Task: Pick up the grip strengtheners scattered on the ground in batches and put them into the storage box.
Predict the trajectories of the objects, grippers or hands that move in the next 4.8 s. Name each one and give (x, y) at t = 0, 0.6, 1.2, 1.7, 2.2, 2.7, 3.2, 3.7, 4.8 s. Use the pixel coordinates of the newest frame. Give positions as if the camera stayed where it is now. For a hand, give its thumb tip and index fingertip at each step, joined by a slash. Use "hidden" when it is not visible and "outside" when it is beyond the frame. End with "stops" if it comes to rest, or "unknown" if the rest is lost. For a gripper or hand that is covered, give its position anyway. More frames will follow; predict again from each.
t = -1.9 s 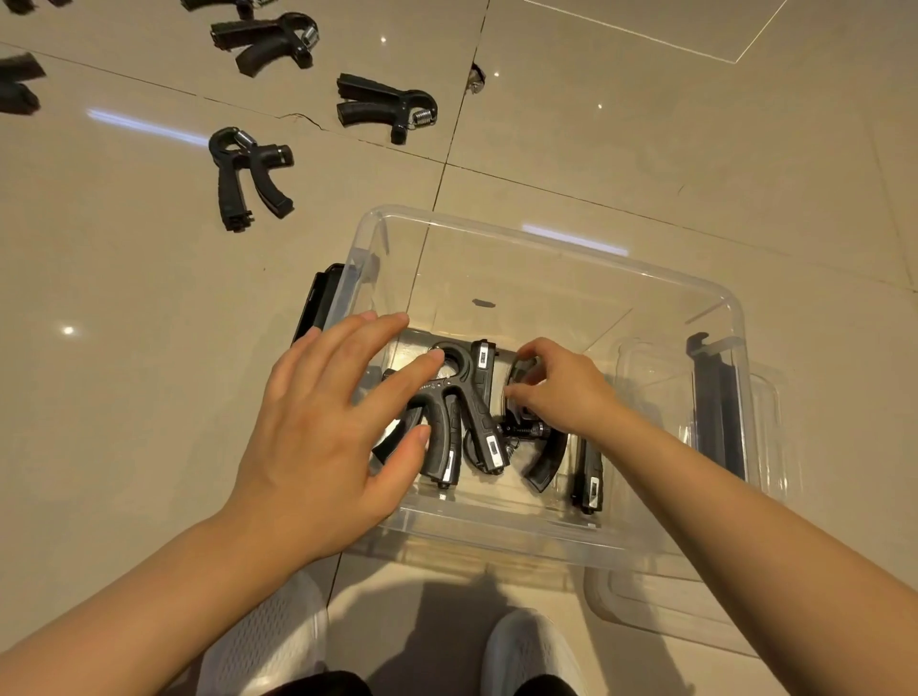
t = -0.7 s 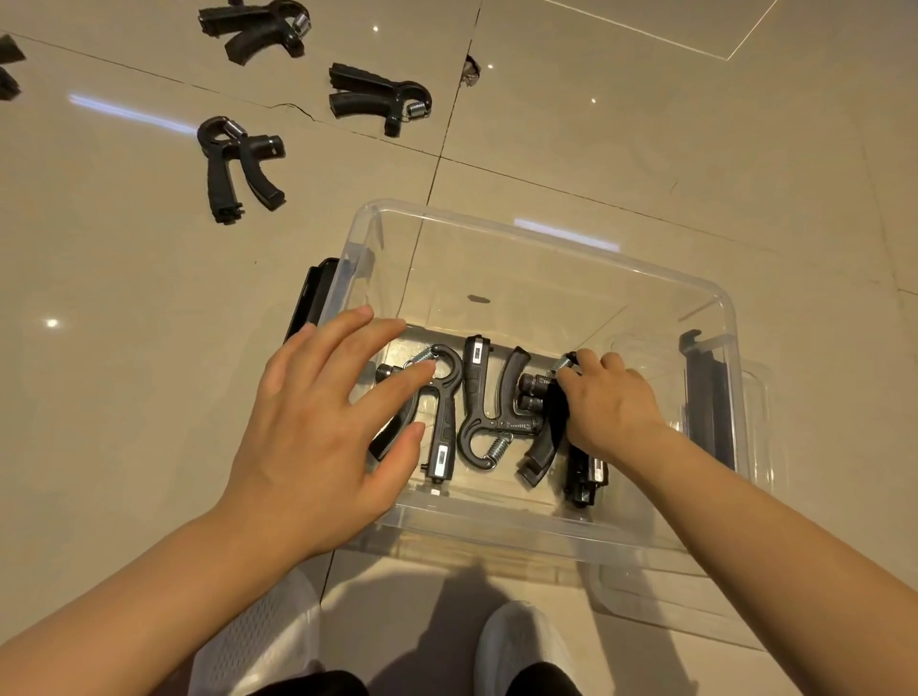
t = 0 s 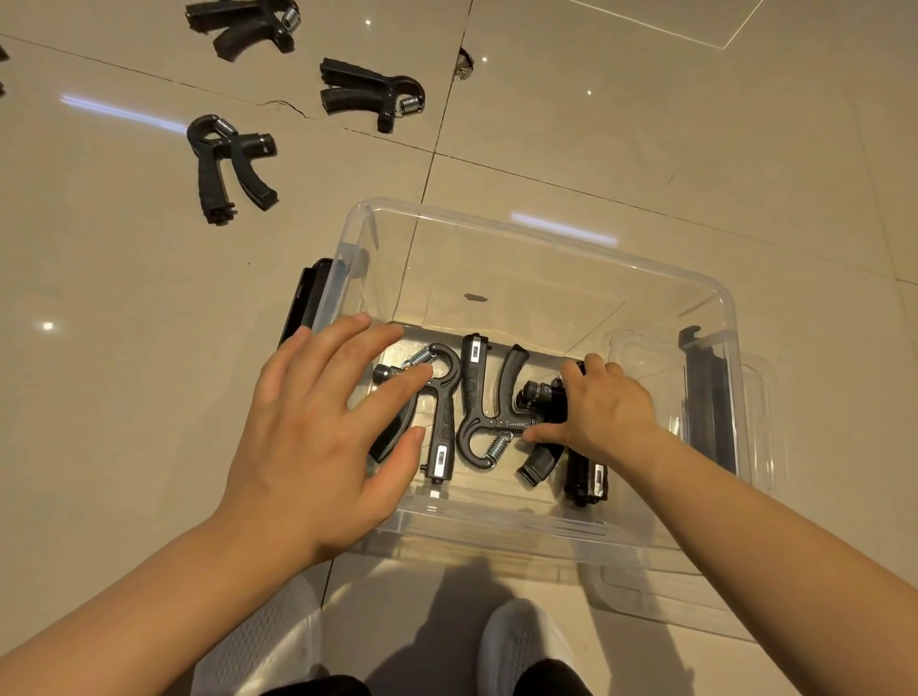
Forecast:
black grip strengthener: (228, 164) (228, 164) (228, 164) (228, 164) (228, 164) (228, 164) (228, 164) (228, 164) (196, 156)

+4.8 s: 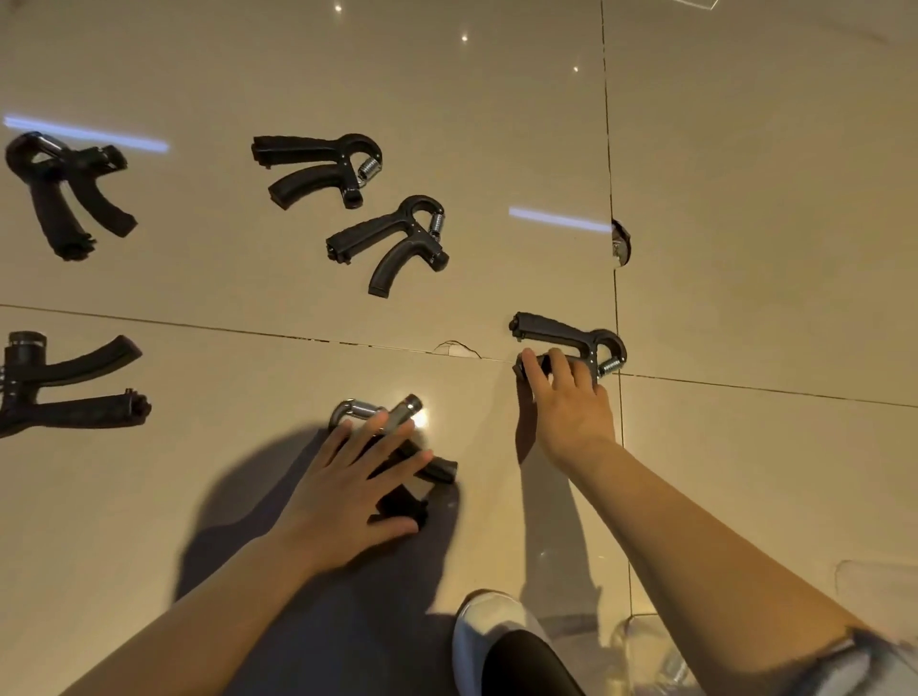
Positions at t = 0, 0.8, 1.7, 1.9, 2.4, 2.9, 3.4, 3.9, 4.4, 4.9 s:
black grip strengthener: (387, 452) (362, 447) (305, 460) (301, 452) (280, 438) outside hidden hidden hidden hidden
black grip strengthener: (569, 350) (570, 430) (477, 413) (466, 422) (467, 403) outside hidden hidden hidden hidden
left hand: (414, 522)/(426, 451) (413, 525)/(441, 473) (354, 463)/(338, 425) (365, 470)/(366, 426) (352, 465)/(351, 445) outside unknown
right hand: (547, 411)/(530, 342) (501, 450)/(509, 365) (451, 407)/(457, 367) (424, 426)/(432, 402) (460, 384)/(470, 367) outside/(448, 589) unknown

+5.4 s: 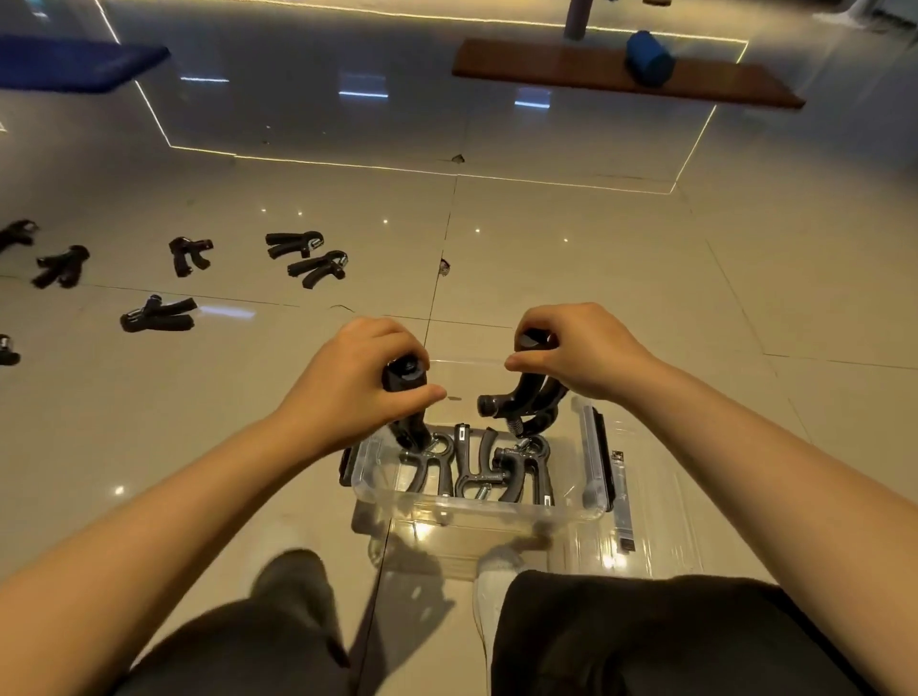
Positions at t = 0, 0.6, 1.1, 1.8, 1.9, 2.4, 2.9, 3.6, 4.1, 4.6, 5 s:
black grip strengthener: (406, 402) (418, 449) (417, 454) (415, 451) (416, 452) (418, 453) (413, 445) (411, 440) (425, 461) stops
black grip strengthener: (526, 390) (516, 458) (494, 459) (466, 475) (466, 476) (477, 467) (475, 463) (476, 450) stops
left hand: (448, 390)/(430, 365) (441, 463)/(432, 439) (441, 465)/(428, 440) (442, 466)/(427, 441) (442, 467)/(427, 441) (442, 468)/(425, 443) (442, 461)/(430, 434) (436, 459)/(411, 407) (414, 453)/(402, 421) (415, 456)/(399, 425) (403, 457)/(395, 398)
right hand: (498, 355)/(510, 344) (497, 428)/(505, 428) (476, 420)/(503, 439) (482, 484)/(453, 439) (480, 487)/(451, 438) (466, 480)/(480, 429) (470, 473)/(476, 421) (432, 473)/(399, 440) (439, 486)/(405, 468) (439, 501)/(405, 472) (491, 419)/(471, 409)

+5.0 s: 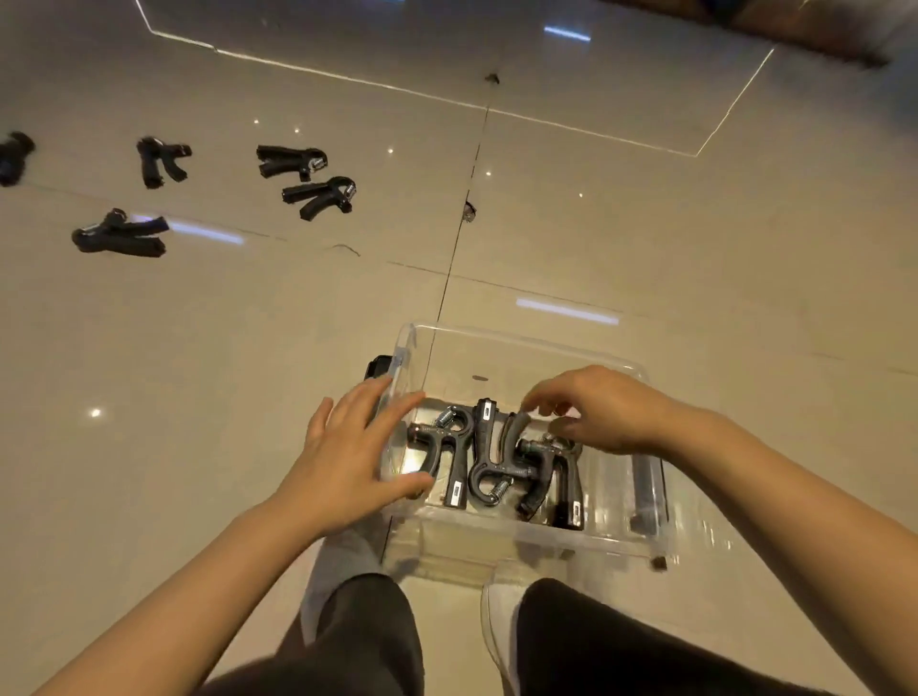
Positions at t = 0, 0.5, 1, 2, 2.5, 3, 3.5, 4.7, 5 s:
black grip strengthener: (321, 197) (321, 197) (321, 197) (321, 197) (321, 197) (321, 197) (321, 197) (322, 196) (329, 217)
left hand: (433, 471)/(422, 384) (428, 564)/(451, 434) unknown
right hand: (546, 424)/(517, 406) (616, 497)/(573, 389) (289, 580)/(315, 345) outside outside outside (134, 68)/(146, 12) (301, 203)/(283, 173) (298, 219)/(292, 187)

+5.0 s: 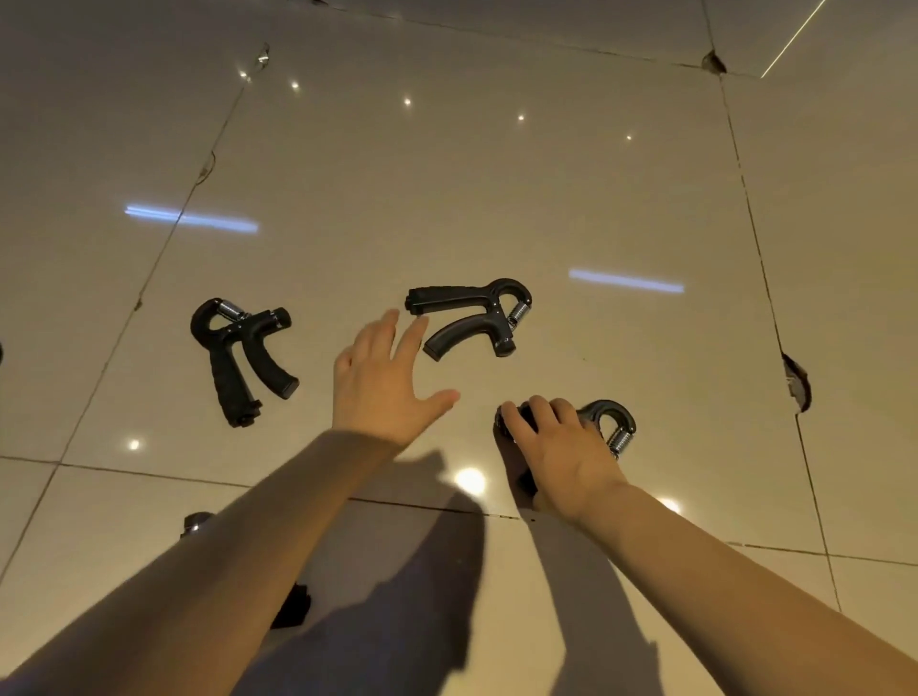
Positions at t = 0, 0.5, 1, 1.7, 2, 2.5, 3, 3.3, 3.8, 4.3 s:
black grip strengthener: (569, 438) (576, 437) (565, 441) (618, 422) (596, 424) (589, 435) (689, 655) hidden hidden hidden
black grip strengthener: (472, 317) (469, 329) (415, 410) (440, 401) (423, 388) (410, 422) outside hidden hidden hidden
left hand: (458, 382)/(420, 300) (460, 370)/(450, 300) (432, 444)/(423, 373) (495, 423)/(493, 392) (498, 415)/(490, 381) (451, 425)/(460, 393) outside/(515, 651) unknown
right hand: (538, 480)/(507, 400) (537, 483)/(508, 397) (525, 493)/(517, 384) (605, 418)/(632, 381) (585, 398)/(601, 352) (555, 439)/(553, 411) outside/(734, 621) unknown

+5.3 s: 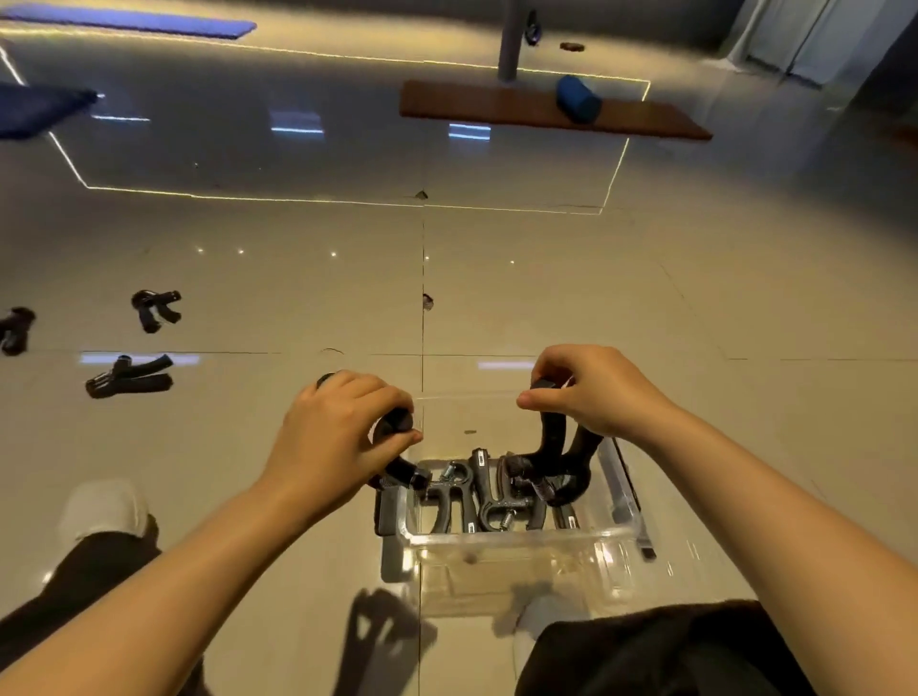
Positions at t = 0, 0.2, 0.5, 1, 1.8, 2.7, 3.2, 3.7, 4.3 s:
black grip strengthener: (556, 448) (593, 460) (609, 443) (566, 460) (552, 471) (552, 493) (549, 492) (546, 484) (546, 484)
black grip strengthener: (384, 442) (443, 471) (487, 432) (457, 482) (448, 481) (447, 481) (447, 481) (459, 473) (492, 478)
left hand: (420, 434)/(408, 418) (474, 451)/(454, 424) (519, 419)/(494, 394) (478, 475)/(463, 464) (479, 483)/(464, 472) (475, 482)/(463, 472) (477, 480)/(463, 471) (476, 466)/(457, 456) (447, 465)/(446, 441)
right hand: (510, 398)/(527, 387) (535, 395)/(542, 384) (547, 412)/(547, 394) (539, 439)/(542, 432) (551, 494)/(553, 475) (540, 518)/(523, 513) (537, 511)/(519, 505) (466, 487)/(467, 468) (494, 460)/(496, 435)

